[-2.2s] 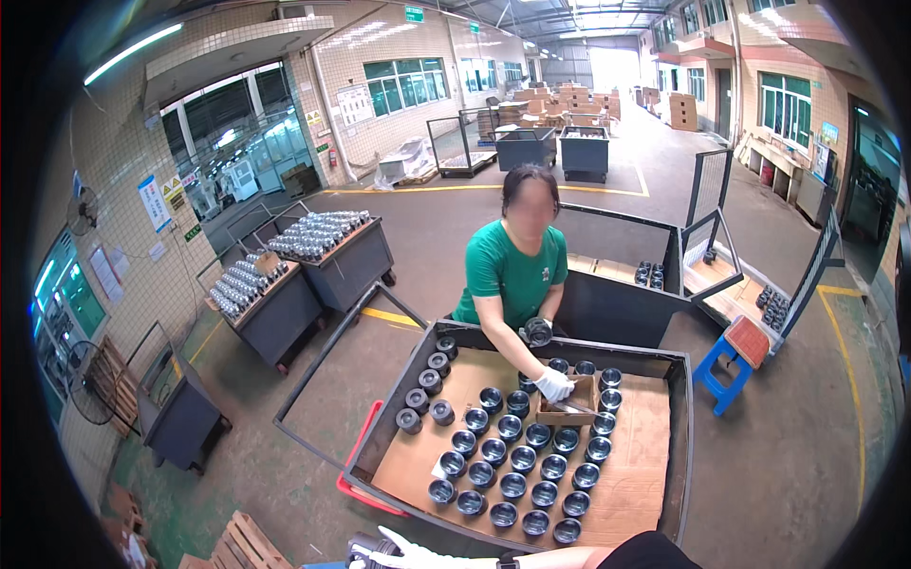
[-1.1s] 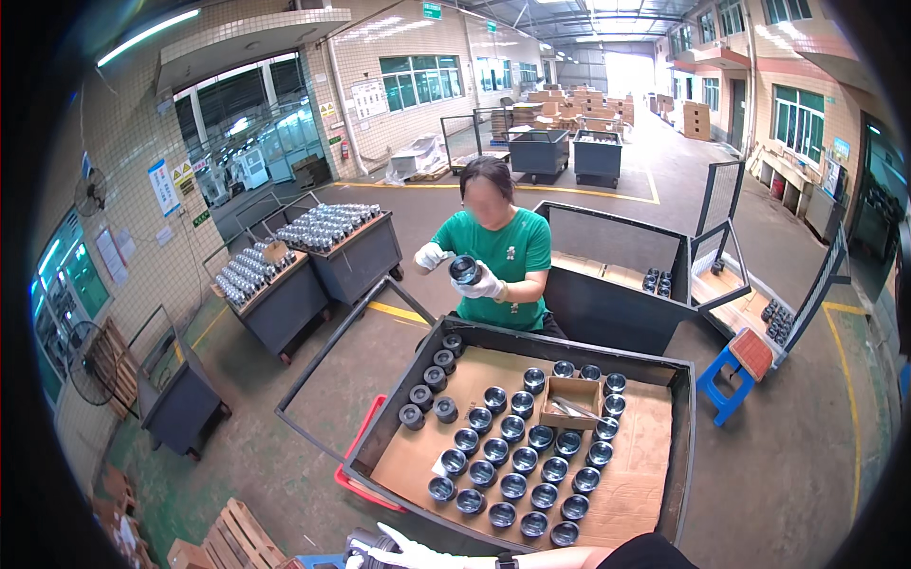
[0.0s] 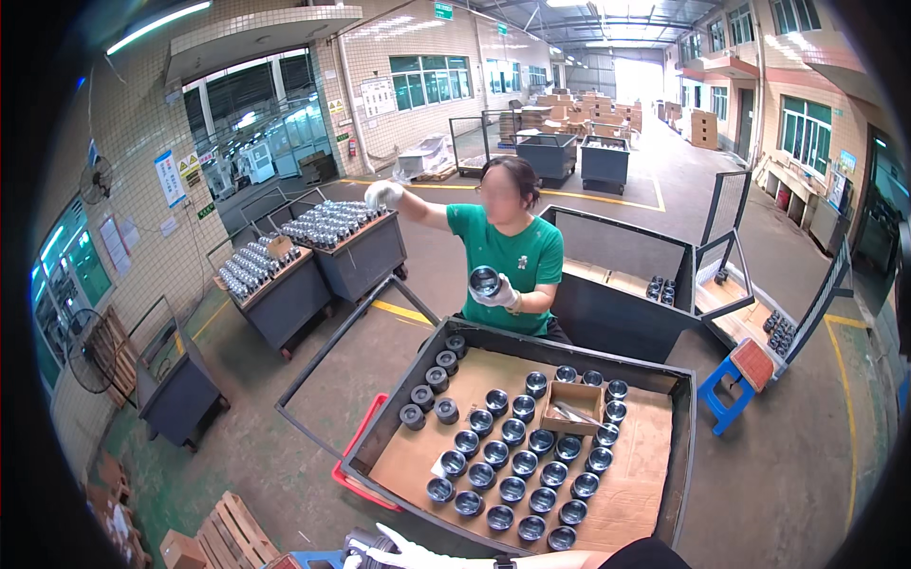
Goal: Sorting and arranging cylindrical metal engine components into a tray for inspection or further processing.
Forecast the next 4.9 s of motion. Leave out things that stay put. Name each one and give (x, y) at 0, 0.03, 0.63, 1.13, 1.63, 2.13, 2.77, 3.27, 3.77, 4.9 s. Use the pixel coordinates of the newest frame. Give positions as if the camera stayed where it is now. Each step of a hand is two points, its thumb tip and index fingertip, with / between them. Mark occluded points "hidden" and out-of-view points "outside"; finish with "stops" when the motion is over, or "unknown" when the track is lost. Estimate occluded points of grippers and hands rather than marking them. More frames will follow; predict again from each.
dark metal piston: (372, 546) (371, 546) (372, 544) (383, 541) (387, 539) (306, 525) (230, 491) (197, 416) (189, 385) (249, 360)
left hand: (353, 557)/(359, 544) (354, 558)/(359, 544) (354, 552)/(358, 539) (366, 550)/(369, 534) (373, 548)/(367, 536) (293, 536)/(294, 524) (224, 492)/(223, 494) (192, 417)/(186, 424) (188, 387)/(192, 389) (247, 351)/(244, 360)
right hand: (370, 556)/(380, 526) (370, 556)/(380, 526) (372, 554)/(380, 526) (400, 535)/(391, 519) (397, 529)/(390, 518) (313, 526)/(314, 507) (232, 487)/(238, 482) (199, 408)/(209, 411) (185, 378)/(195, 379) (245, 366)/(260, 378)

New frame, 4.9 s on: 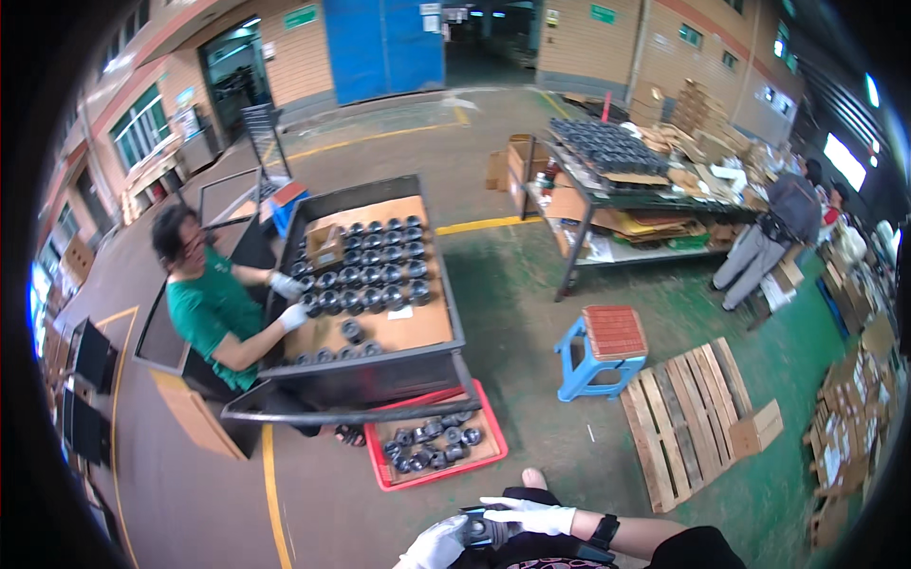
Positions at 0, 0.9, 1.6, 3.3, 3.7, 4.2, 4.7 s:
dark metal piston: (481, 528) (526, 275) (461, 170) (310, 194) (304, 188) (296, 202) (270, 192)
left hand: (469, 527)/(486, 522) (500, 246)/(502, 241) (450, 152)/(453, 155) (305, 184)/(309, 186) (298, 181)/(300, 178) (290, 194)/(294, 195) (266, 181)/(268, 183)
right hand: (495, 525)/(483, 509) (528, 246)/(523, 260) (462, 148)/(458, 159) (306, 124)/(303, 129) (277, 127)/(275, 132) (270, 123)/(270, 126) (279, 122)/(279, 125)

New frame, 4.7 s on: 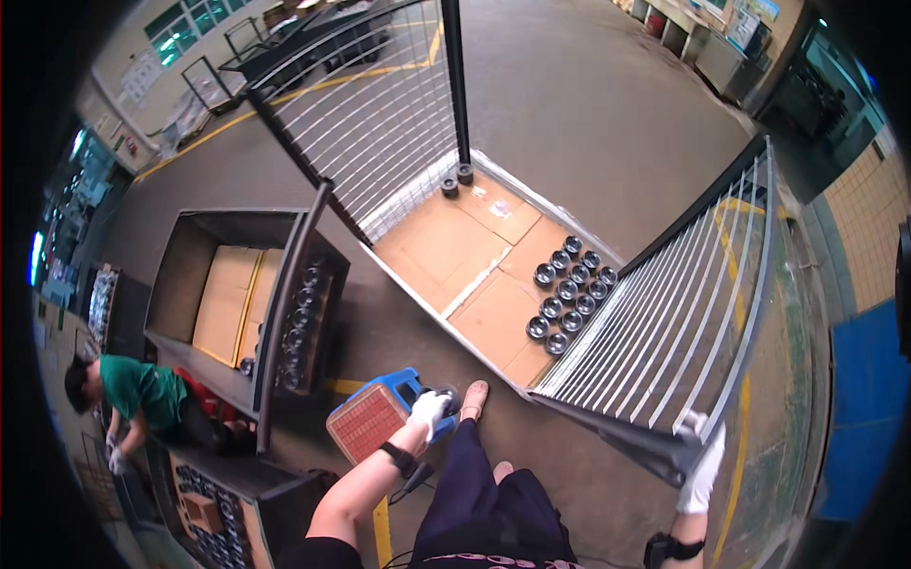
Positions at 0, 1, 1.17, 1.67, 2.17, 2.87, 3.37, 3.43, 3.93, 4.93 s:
dark metal piston: (446, 401) (534, 306) (549, 318) (549, 318) (549, 318) hidden hidden hidden hidden hidden
left hand: (454, 398)/(458, 401) (529, 314)/(534, 305) (515, 344)/(517, 335) (444, 419)/(443, 418) outside outside outside outside outside outside

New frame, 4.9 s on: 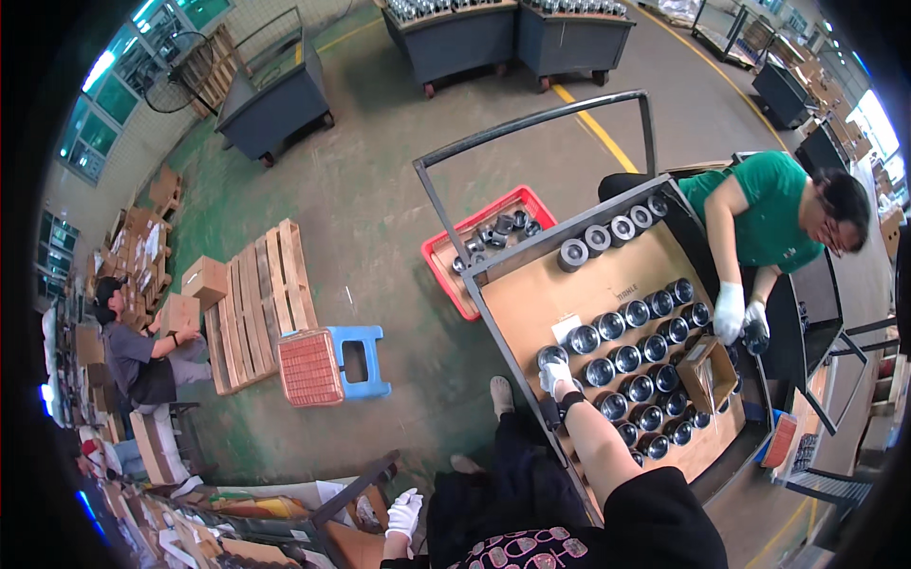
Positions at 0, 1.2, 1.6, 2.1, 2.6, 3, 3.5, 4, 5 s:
thin metal rod: hidden (706, 390) (706, 390) (706, 390) (711, 402) (720, 434) (643, 507) (622, 509) (628, 494)
left hand: (418, 499)/(413, 492) (413, 419)/(408, 410) (401, 434)/(399, 426) (428, 414)/(429, 407) (569, 408)/(562, 394) (556, 410)/(556, 396) (569, 407)/(567, 400) stops
right hand: (543, 360)/(543, 363) (528, 365)/(529, 371) (533, 367)/(539, 371) (616, 396)/(611, 396) (714, 429)/(709, 423) (725, 451)/(722, 444) (649, 525)/(636, 528) (622, 517)/(619, 517) (623, 489)/(624, 487)

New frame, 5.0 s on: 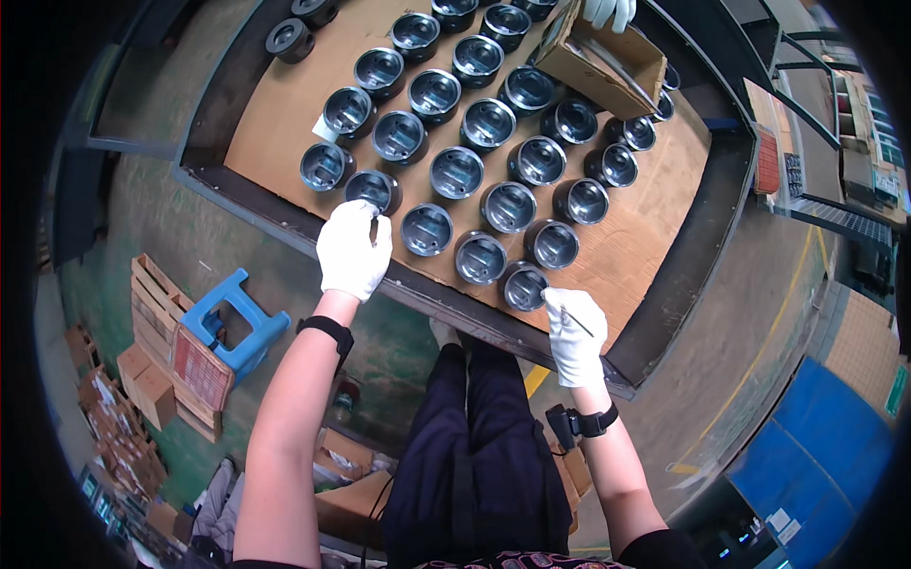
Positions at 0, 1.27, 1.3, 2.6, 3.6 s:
thin metal rod: (567, 314) (630, 276) (628, 276) (594, 274) (649, 210)
left hand: (383, 220)/(375, 214) (379, 231)/(373, 219) (378, 231)/(373, 219) (376, 232)/(367, 210) (371, 234)/(364, 210)
right hand: (557, 303)/(556, 299) (617, 270)/(612, 275) (616, 270)/(610, 277) (574, 253)/(572, 250) (620, 197)/(621, 197)

